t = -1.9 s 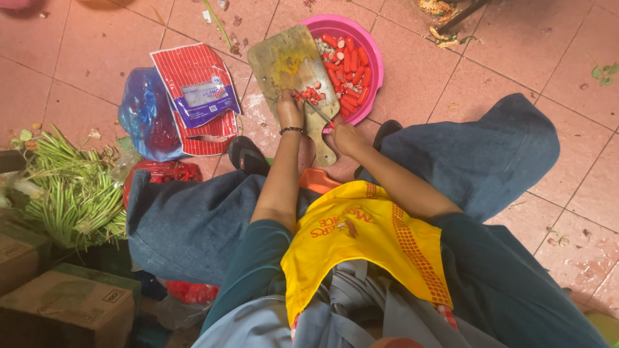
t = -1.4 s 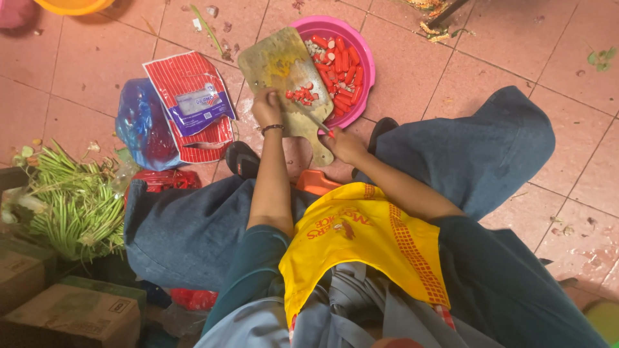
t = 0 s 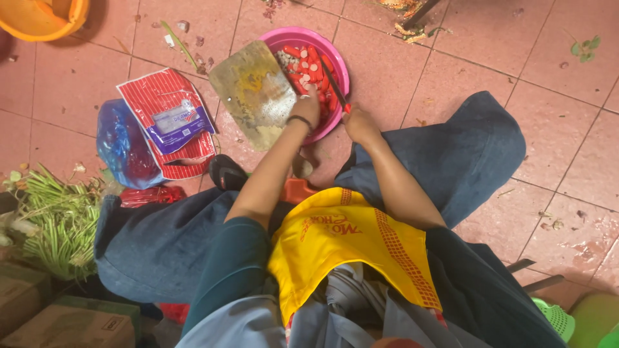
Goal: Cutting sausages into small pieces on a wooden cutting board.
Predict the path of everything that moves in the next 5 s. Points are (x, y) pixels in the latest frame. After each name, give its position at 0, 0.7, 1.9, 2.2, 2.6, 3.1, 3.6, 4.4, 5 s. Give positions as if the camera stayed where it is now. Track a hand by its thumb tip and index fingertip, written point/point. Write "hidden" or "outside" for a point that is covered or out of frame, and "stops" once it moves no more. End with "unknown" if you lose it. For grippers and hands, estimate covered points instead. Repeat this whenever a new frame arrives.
knife with red handle: (339, 94) (299, 108) (300, 113) (294, 113) (300, 119) (300, 122) (288, 115) (294, 117) (287, 115)
bunch of red sausages: (309, 92) (276, 96) (274, 97) (274, 96) (276, 97) (274, 96) (273, 95) stops
left hand: (314, 103)/(312, 87) (278, 104)/(267, 89) (276, 102)/(267, 91) (276, 102)/(268, 91) (276, 104)/(265, 92) (272, 102)/(262, 93) (272, 103)/(263, 96) stops
right hand: (344, 112)/(351, 109) (307, 120)/(315, 117) (312, 134)/(321, 127) (303, 128)/(311, 123) (309, 135)/(317, 129) (308, 136)/(314, 127) (297, 129)/(304, 120) (301, 132)/(309, 126) (297, 128)/(304, 122)

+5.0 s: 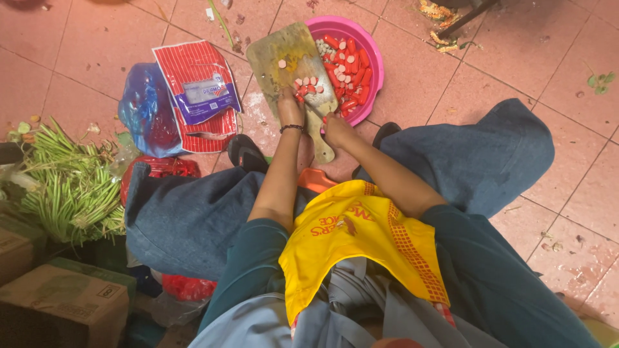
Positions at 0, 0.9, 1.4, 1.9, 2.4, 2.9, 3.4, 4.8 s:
knife with red handle: (318, 113) (348, 112) (394, 111) (394, 109) (370, 105) (339, 110) (341, 110) (332, 111)
bunch of red sausages: hidden hidden hidden (357, 102) (329, 90) (315, 93) stops
left hand: (302, 99)/(297, 95) (288, 89)/(283, 69) (364, 105)/(367, 98) (362, 106)/(356, 99) (340, 98)/(336, 89) (316, 104)/(310, 84) stops
right hand: (326, 128)/(334, 122) (348, 126)/(357, 121) (398, 131)/(403, 131) (403, 127)/(404, 126) (379, 123)/(386, 118) (354, 132)/(356, 124) (358, 127)/(359, 121) (343, 125)/(347, 122)

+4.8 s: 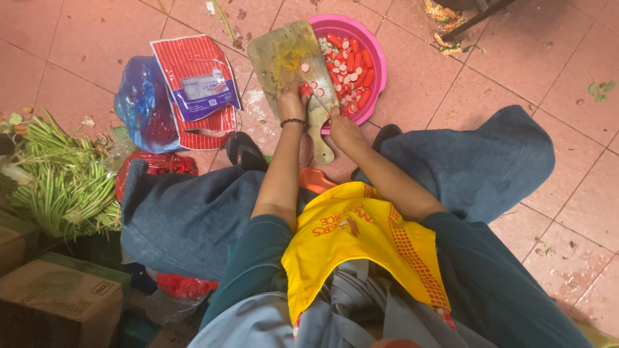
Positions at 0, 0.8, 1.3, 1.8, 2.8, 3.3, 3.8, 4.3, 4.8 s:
knife with red handle: (324, 107) (325, 112) (320, 110) (321, 111) (320, 113) (315, 107) (323, 109) (322, 102) (332, 121)
bunch of red sausages: (307, 91) (307, 93) (307, 91) (307, 89) (307, 88) (307, 88) (312, 86) (324, 86) hidden
left hand: (309, 96)/(303, 84) (306, 98)/(300, 87) (305, 97)/(298, 89) (303, 95)/(296, 88) (300, 94)/(292, 87) (298, 96)/(292, 88) (292, 97)/(292, 84) (277, 103)/(258, 84) (277, 105)/(261, 87)
right hand: (335, 121)/(339, 118) (335, 127)/(338, 121) (332, 124)/(335, 120) (330, 127)/(337, 120) (329, 128)/(334, 120) (325, 124)/(330, 118) (327, 131)/(336, 127) (325, 123)/(333, 117) (349, 140)/(355, 134)

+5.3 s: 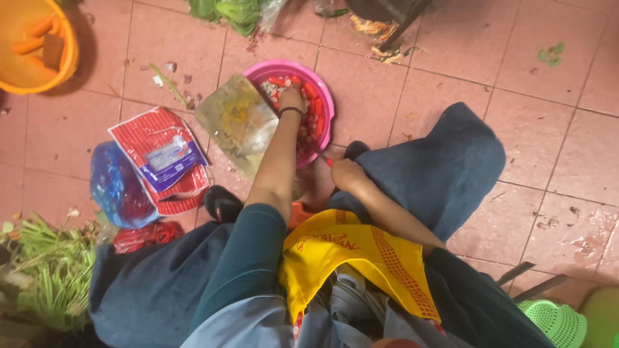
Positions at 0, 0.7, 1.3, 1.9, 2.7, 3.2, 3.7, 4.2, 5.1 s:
knife with red handle: (322, 155) (325, 153) (312, 135) (302, 133) (298, 129) (295, 132) (299, 142) (301, 141) (291, 139)
bunch of red sausages: hidden (307, 92) (280, 116) (265, 111) (272, 124) stops
left hand: (300, 88)/(301, 82) (315, 108)/(314, 91) (276, 119)/(272, 106) (270, 119)/(256, 111) (270, 128)/(268, 118) (276, 132)/(264, 121) (274, 131)/(266, 119) (272, 129)/(265, 118) (269, 131)/(262, 123)
right hand: (337, 167)/(339, 167) (331, 162)/(335, 162) (326, 150)/(330, 146) (318, 149)/(321, 143) (315, 146)/(317, 138) (312, 150)/(313, 145) (311, 158)/(316, 153) (314, 149)/(317, 151) (306, 154)/(312, 149)

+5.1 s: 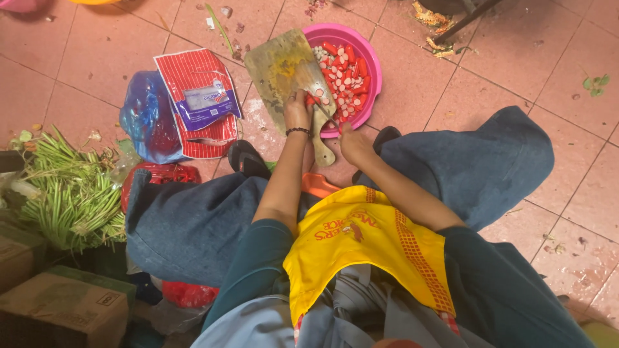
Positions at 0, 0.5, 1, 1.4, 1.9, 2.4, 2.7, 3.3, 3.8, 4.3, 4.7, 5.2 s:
knife with red handle: (330, 117) (333, 125) (326, 119) (325, 118) (333, 123) (321, 118) (336, 127) (324, 103) (354, 117) (380, 119) (383, 115) (353, 118)
bunch of red sausages: hidden hidden hidden hidden hidden hidden hidden hidden hidden hidden (339, 90) (318, 97)
left hand: (310, 104)/(305, 95) (310, 103)/(303, 95) (309, 102)/(302, 96) (307, 103)/(301, 97) (309, 105)/(301, 99) (306, 106)/(300, 101) (300, 105)/(295, 99) (279, 112)/(259, 90) (296, 98)/(287, 81) (340, 94)/(335, 86) (356, 110)/(341, 92) (319, 104)/(319, 87)
right hand: (341, 135)/(346, 132) (345, 138)/(348, 135) (338, 136)/(340, 129) (336, 135)/(342, 130) (343, 141)/(348, 135) (333, 135)/(337, 127) (345, 146)/(352, 139) (333, 118)/(341, 116) (360, 137)/(368, 132) (381, 140)/(386, 143) (382, 137)/(388, 138) (362, 137)/(370, 134)

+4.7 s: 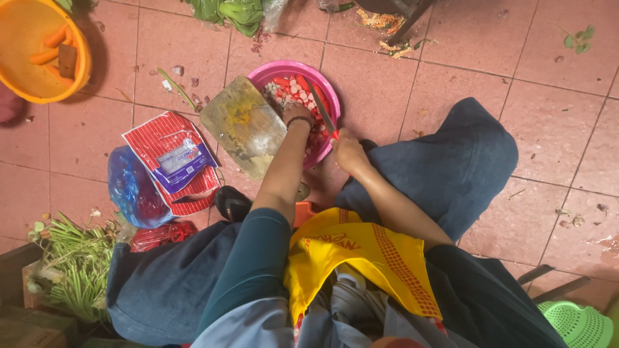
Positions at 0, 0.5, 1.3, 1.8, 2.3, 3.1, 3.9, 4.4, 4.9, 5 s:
knife with red handle: (327, 118) (305, 127) (286, 131) (287, 134) (284, 133) (281, 137) stops
bunch of red sausages: (291, 102) (267, 116) (260, 122) stops
left hand: (312, 117)/(294, 103) (270, 122)/(265, 107) (265, 129)/(254, 118) (266, 131)/(256, 120) (263, 127)/(253, 118) (260, 128)/(251, 122) stops
right hand: (331, 140)/(339, 138) (317, 143)/(326, 138) (297, 144)/(302, 139) (299, 145)/(303, 140) (295, 148)/(302, 143) (289, 147)/(296, 142) (290, 147)/(295, 141) (288, 149)/(295, 142) (292, 156)/(303, 146) (288, 155)/(298, 145)

